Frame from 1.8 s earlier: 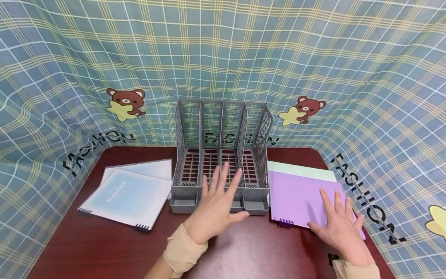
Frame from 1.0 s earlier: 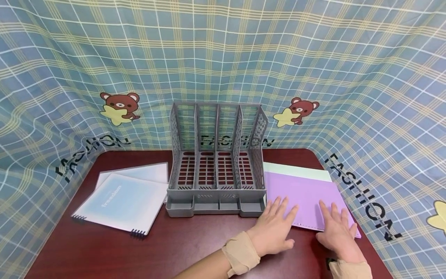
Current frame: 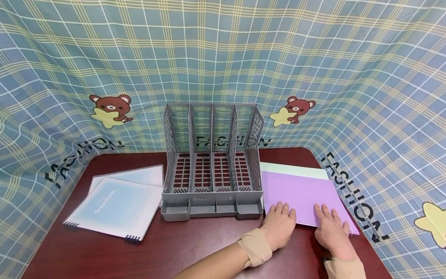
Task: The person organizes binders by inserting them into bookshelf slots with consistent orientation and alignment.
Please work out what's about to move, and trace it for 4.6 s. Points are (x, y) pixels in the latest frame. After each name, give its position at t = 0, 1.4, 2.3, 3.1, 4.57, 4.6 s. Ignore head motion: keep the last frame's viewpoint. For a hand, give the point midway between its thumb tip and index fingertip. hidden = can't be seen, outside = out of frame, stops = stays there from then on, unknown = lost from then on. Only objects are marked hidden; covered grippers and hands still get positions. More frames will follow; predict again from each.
purple binder notebook: (304, 200) (316, 195) (325, 171) (342, 127) (262, 139) (262, 139)
left hand: (292, 220) (312, 212) (330, 195) (199, 151) (169, 178) (169, 178)
right hand: (320, 218) (339, 209) (358, 202) (313, 174) (260, 164) (260, 164)

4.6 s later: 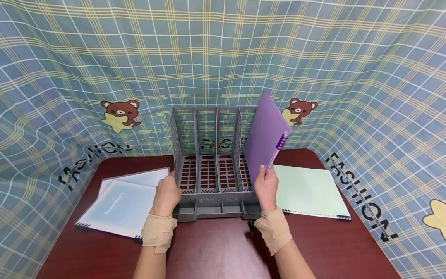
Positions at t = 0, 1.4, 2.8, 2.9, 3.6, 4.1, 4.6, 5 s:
left hand: (176, 179) (175, 179) (206, 172) (220, 175) (293, 206) (309, 215) (307, 215) (299, 214)
right hand: (264, 164) (265, 168) (319, 169) (329, 173) (345, 188) (335, 190) (321, 197) (316, 200)

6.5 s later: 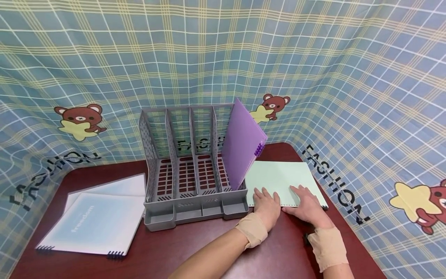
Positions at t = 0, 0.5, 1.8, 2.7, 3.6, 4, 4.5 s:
mint green binder notebook: (282, 183) (283, 182) (293, 180) (310, 177) (334, 153) (361, 136) (356, 123)
left hand: (276, 202) (276, 202) (282, 193) (307, 191) (261, 150) (210, 137) (169, 143)
right hand: (287, 197) (288, 195) (304, 188) (334, 189) (347, 188) (350, 194) unknown

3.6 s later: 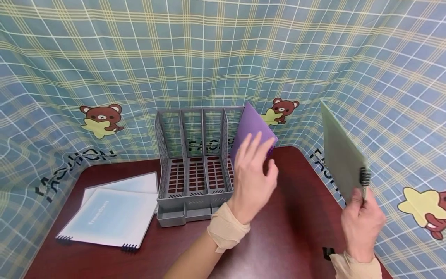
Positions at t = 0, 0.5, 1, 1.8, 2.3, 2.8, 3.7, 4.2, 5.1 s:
mint green binder notebook: (343, 155) (370, 138) (366, 126) (356, 100) (322, 101) (271, 114) (246, 135) (243, 141) (249, 144)
left hand: (273, 149) (225, 137) (185, 142) (157, 173) (162, 180) (165, 182) (165, 182) stops

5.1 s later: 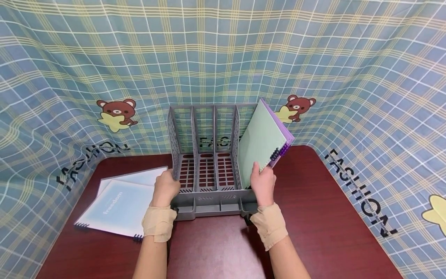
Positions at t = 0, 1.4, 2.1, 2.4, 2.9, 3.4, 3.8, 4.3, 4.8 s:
mint green binder notebook: (261, 143) (240, 145) stops
light blue notebook with black rings: (123, 208) (123, 208) (123, 208) (123, 208) (123, 208) (124, 202) (119, 201) (86, 186) (95, 151)
left hand: (175, 174) (112, 196) (101, 218) (102, 219) (102, 220) (105, 221) (88, 214) (67, 188) (115, 166)
right hand: (258, 170) (249, 157) (123, 221) (119, 234) (126, 236) (136, 225) (134, 218) (130, 202) (138, 180)

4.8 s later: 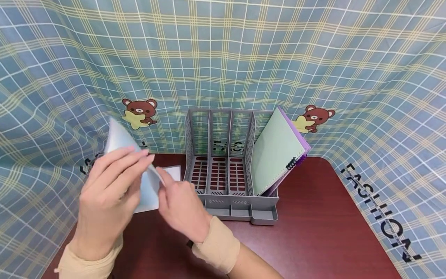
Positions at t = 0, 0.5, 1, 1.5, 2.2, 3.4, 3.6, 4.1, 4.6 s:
light blue notebook with black rings: (125, 147) (234, 121) (267, 132) (255, 143) (253, 148) (254, 152) (253, 152) (252, 156) (252, 156)
left hand: (143, 162) (137, 144) (175, 161) (186, 175) (188, 176) (188, 176) (187, 175) (159, 180) (130, 200)
right hand: (158, 178) (227, 151) (257, 158) (251, 163) (251, 165) (259, 162) (262, 159) (202, 164) (137, 214)

